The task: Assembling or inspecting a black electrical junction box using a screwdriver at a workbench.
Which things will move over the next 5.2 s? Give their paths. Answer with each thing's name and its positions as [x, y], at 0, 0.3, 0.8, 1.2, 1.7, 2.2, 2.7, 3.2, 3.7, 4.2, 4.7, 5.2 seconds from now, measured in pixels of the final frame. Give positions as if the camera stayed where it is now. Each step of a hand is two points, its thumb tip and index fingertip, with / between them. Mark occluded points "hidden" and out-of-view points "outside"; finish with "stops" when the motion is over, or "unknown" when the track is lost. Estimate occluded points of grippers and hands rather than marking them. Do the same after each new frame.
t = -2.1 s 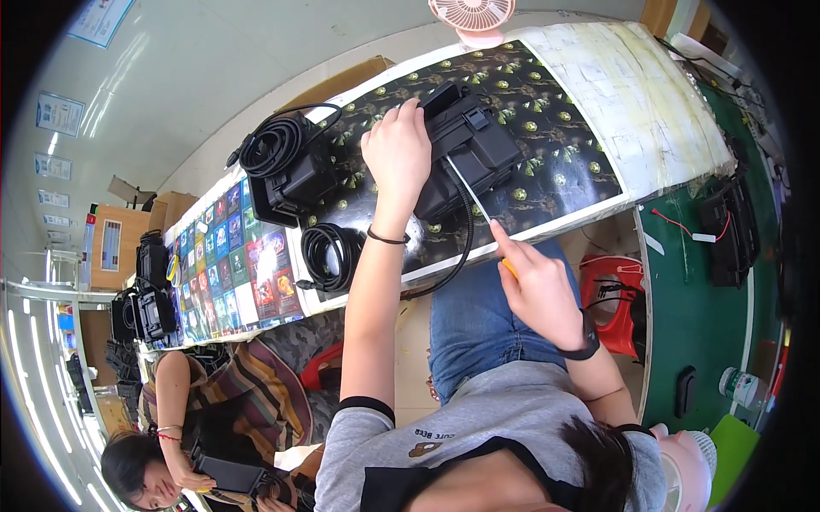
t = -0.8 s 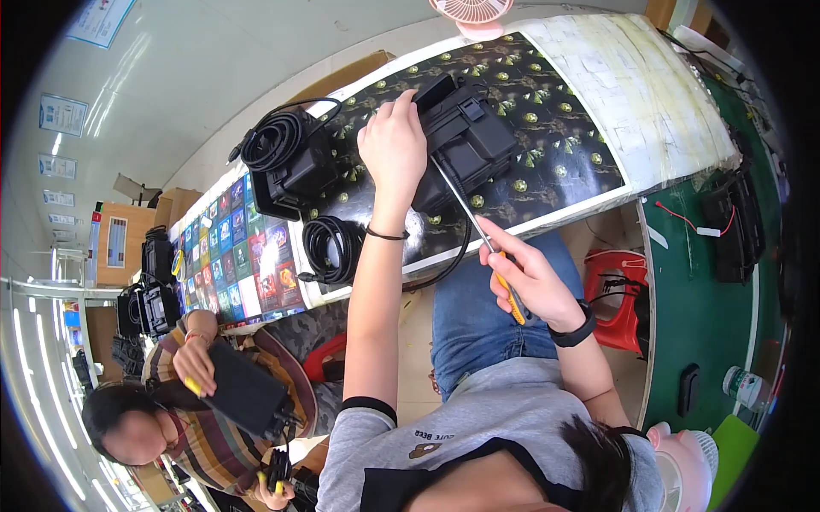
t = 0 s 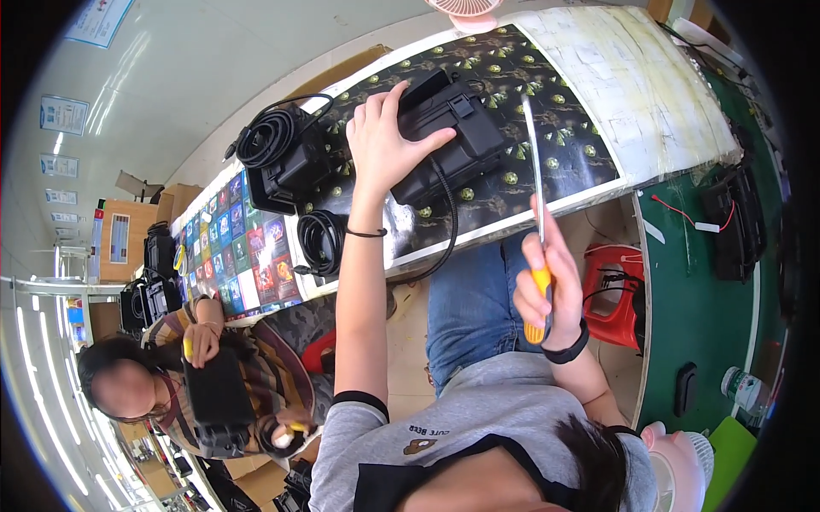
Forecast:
yellow-handled screwdriver: [541, 228] [553, 215] [577, 184] [572, 146] [595, 168] [575, 146] [564, 148] [556, 151] [715, 162] [758, 191] [661, 59] [426, 177]
black junction box with cable: [443, 138] [442, 140] [439, 150] [467, 188] [471, 199] [359, 149] [358, 131] [276, 165] [283, 162] stops
black junction box with red wire: [734, 223] [734, 223] [734, 223] [734, 223] [734, 223] [734, 223] [734, 223] [734, 223] [734, 223] [742, 204] [710, 95] [484, 109]
left hand: [448, 135]/[403, 84] [447, 153]/[404, 82] [441, 162]/[406, 98] [466, 212]/[445, 146] [468, 222]/[448, 152] [420, 142]/[371, 109] [422, 117]/[418, 109] [336, 137]/[331, 141] [377, 149]/[370, 131] [421, 179]/[415, 154] [420, 178]/[413, 153] [411, 183]/[393, 153]
right hand: [551, 243]/[531, 197] [563, 226]/[550, 183] [553, 189]/[552, 175] [529, 155]/[551, 165] [538, 175]/[568, 185] [550, 152]/[559, 161] [542, 163]/[554, 169] [543, 159]/[537, 168] [700, 177]/[712, 168] [746, 202]/[759, 206] [672, 94]/[680, 78] [464, 183]/[462, 173]

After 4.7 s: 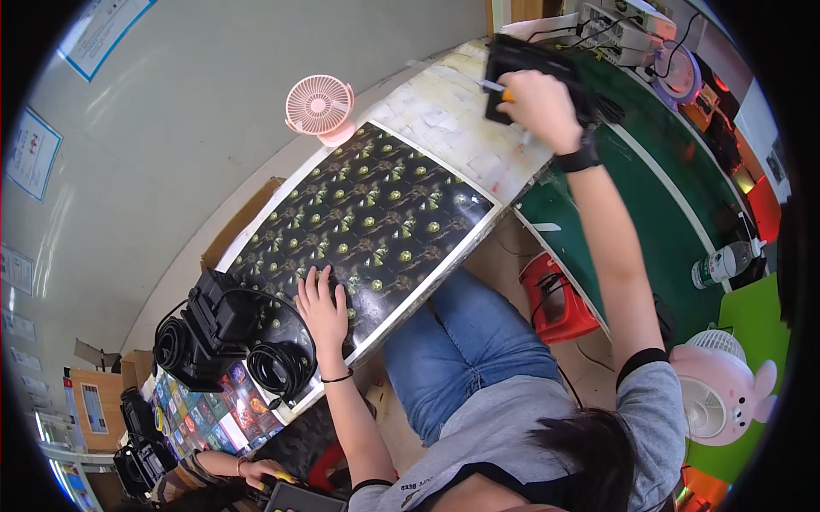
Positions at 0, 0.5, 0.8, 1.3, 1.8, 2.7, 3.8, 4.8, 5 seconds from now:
yellow-handled screwdriver: [487, 84] [339, 285] [418, 233] [441, 195] [470, 211] [464, 210] [423, 171] [422, 185] [429, 190]
black junction box with red wire: [538, 83] [362, 211] [352, 252] [363, 248] [369, 245] [372, 243] [379, 273] [363, 260] [362, 260]
left hand: [338, 287]/[326, 268] [331, 294]/[308, 275] [382, 310]/[340, 293] [410, 300]/[411, 288] [354, 309]/[347, 291] [394, 304]/[365, 288] [406, 341]/[394, 323] [435, 303]/[425, 277] [434, 308]/[424, 271]
right hand: [507, 108]/[508, 89] [370, 277]/[365, 270] [389, 242]/[379, 235] [426, 220]/[416, 210] [451, 246]/[455, 242] [447, 244]/[451, 241] [402, 207]/[389, 177] [398, 215]/[392, 193] [401, 213]/[395, 196]

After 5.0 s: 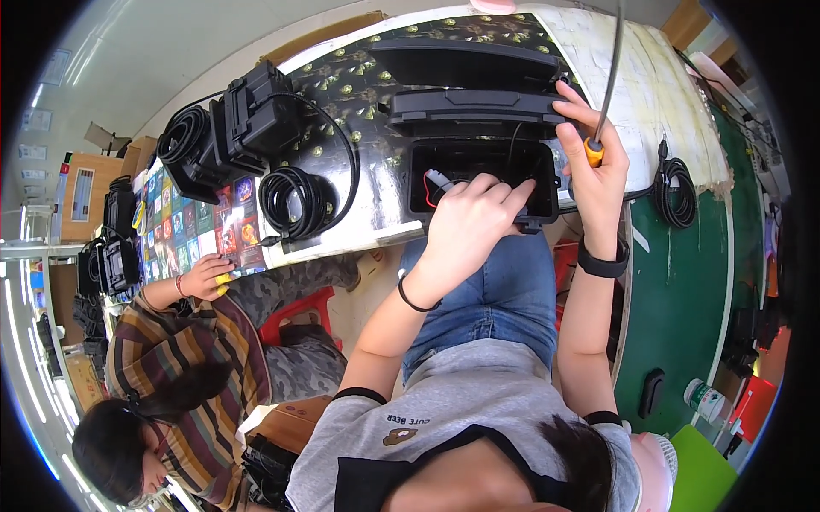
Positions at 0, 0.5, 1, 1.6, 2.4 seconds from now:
yellow-handled screwdriver: [601, 125] [597, 116] [597, 125] [590, 136] [576, 166]
left hand: [507, 234]/[524, 192] [457, 217]/[445, 188] [462, 191]/[432, 160] [449, 197]/[423, 169] [450, 211]/[428, 176]
right hand: [558, 122]/[558, 101] [565, 111]/[554, 95] [584, 121]/[551, 120] [570, 140]/[546, 139] [528, 186]/[544, 156]

